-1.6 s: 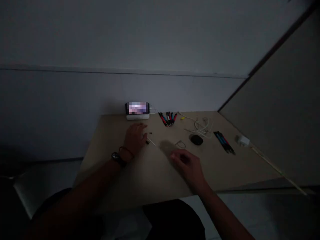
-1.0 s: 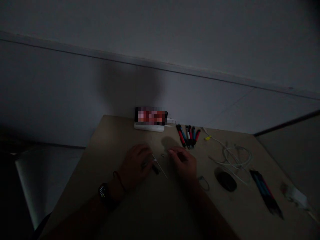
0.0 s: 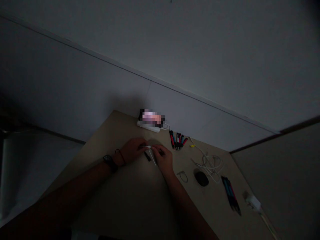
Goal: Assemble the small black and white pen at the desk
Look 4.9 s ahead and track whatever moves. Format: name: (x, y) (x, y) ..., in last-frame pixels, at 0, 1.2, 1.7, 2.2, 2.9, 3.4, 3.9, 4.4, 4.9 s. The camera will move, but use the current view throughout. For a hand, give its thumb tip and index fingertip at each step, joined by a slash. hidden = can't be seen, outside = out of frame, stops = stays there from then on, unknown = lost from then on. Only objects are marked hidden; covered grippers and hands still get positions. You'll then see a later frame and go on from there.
white pen barrel with black end: (145, 147) (144, 144) (137, 136) (138, 138) (141, 137) (141, 138) (141, 138) (142, 140) (143, 144)
thin white ink refill: (153, 158) hidden hidden (151, 154) (150, 154) (150, 153) (152, 148) (161, 145) (166, 144)
left hand: (150, 148)/(148, 147) (149, 145)/(148, 145) (142, 135)/(142, 135) (143, 137)/(144, 137) (146, 137)/(145, 137) (146, 138)/(145, 138) (146, 137)/(145, 137) (148, 141)/(146, 140) (148, 146)/(147, 144)
right hand: (153, 147)/(151, 147) (147, 152)/(147, 142) (149, 152)/(148, 154) (153, 155)/(150, 154) (155, 156)/(149, 151) (156, 156)/(150, 153) (154, 154)/(147, 146) (158, 144)/(155, 145) (173, 143)/(167, 146)

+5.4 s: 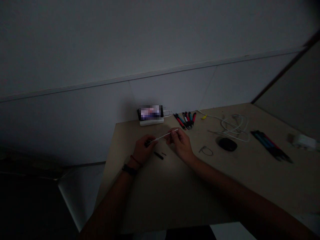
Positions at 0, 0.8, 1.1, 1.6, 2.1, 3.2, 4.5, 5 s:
white pen barrel with black end: (151, 142) (155, 143) (154, 142) (155, 143) (155, 144) (154, 144) (154, 142) (144, 139)
thin white ink refill: (167, 134) (163, 139) (162, 138) (162, 139) (162, 139) (162, 141) (161, 139) hidden
left hand: (157, 141)/(155, 141) (159, 143)/(160, 142) (158, 142)/(160, 142) (158, 143)/(160, 142) (159, 143)/(160, 143) (157, 142)/(160, 141) (156, 141)/(158, 141) (148, 136)/(148, 136)
right hand: (172, 131)/(169, 134) (163, 138)/(161, 143) (163, 138)/(162, 144) (162, 139)/(162, 143) (162, 139)/(161, 142) (160, 142)/(157, 141) (161, 142)/(159, 134) (162, 152)/(162, 154)

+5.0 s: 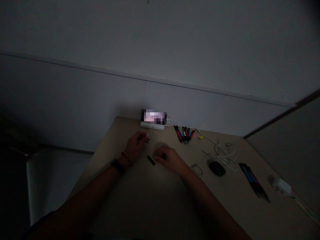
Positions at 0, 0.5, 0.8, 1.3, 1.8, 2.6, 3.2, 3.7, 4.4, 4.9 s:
white pen barrel with black end: (142, 139) (143, 138) (144, 138) (144, 139) (145, 142) (148, 144) (149, 144) (151, 148) stops
small metal pen spring: (158, 158) (159, 157) (160, 156) (157, 144) hidden hidden hidden hidden hidden hidden
left hand: (148, 137)/(147, 137) (148, 138)/(147, 137) (149, 138)/(148, 137) (149, 138)/(148, 137) (149, 140)/(149, 141) (154, 144)/(156, 145) (154, 144)/(154, 151) (156, 148)/(155, 153) (157, 149)/(160, 150) (156, 148)/(160, 147)
right hand: (155, 157)/(155, 159) (157, 159)/(157, 160) (161, 158)/(162, 158) (157, 148)/(155, 146) (158, 150)/(156, 152) (159, 150)/(159, 147) (160, 144)/(160, 143) (165, 141)/(164, 140) (158, 147)/(156, 145) (157, 148)/(154, 145)

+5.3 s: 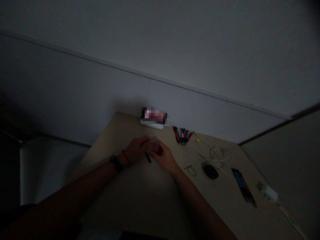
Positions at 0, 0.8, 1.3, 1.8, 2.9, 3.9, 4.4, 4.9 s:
black pen grip section: (149, 157) (157, 143) (163, 140) (163, 140) (162, 141) (162, 142) (160, 143) (160, 144)
right hand: (147, 153)/(151, 149) (155, 146)/(156, 140) (164, 141)/(164, 141) (165, 141)/(164, 140) (167, 140)/(161, 140) (167, 139)/(161, 141) (164, 139)/(158, 142) (163, 140)/(158, 142)

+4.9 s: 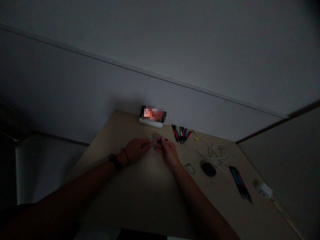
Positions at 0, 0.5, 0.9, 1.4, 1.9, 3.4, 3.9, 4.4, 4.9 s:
black pen grip section: (158, 142) (152, 144) (154, 142) (153, 141) (155, 143) (153, 143) (155, 140) (158, 142) (158, 143)
left hand: (153, 145)/(152, 149) (154, 149)/(156, 147) (154, 146)/(155, 146) (148, 142)/(152, 140) (152, 147)/(154, 140) (153, 146)/(153, 143) (153, 144)/(154, 144) (154, 147)/(150, 155) (152, 146)/(152, 150)
right hand: (162, 138)/(157, 141) (154, 143)/(150, 139) (155, 144)/(154, 139) (155, 142)/(153, 140) (159, 139)/(158, 145) (157, 140)/(157, 146) (157, 140)/(156, 143) (161, 140)/(158, 142) unknown

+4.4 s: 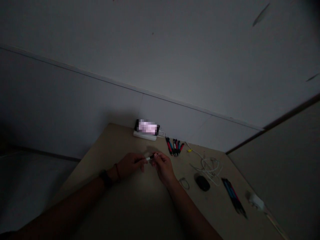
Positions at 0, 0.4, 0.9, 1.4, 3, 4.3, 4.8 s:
left hand: (148, 162)/(144, 171) (146, 161)/(146, 165) (147, 161)/(145, 169) (146, 160)/(142, 170) (148, 163)/(141, 172) (148, 161)/(145, 162) (148, 159)/(145, 161)

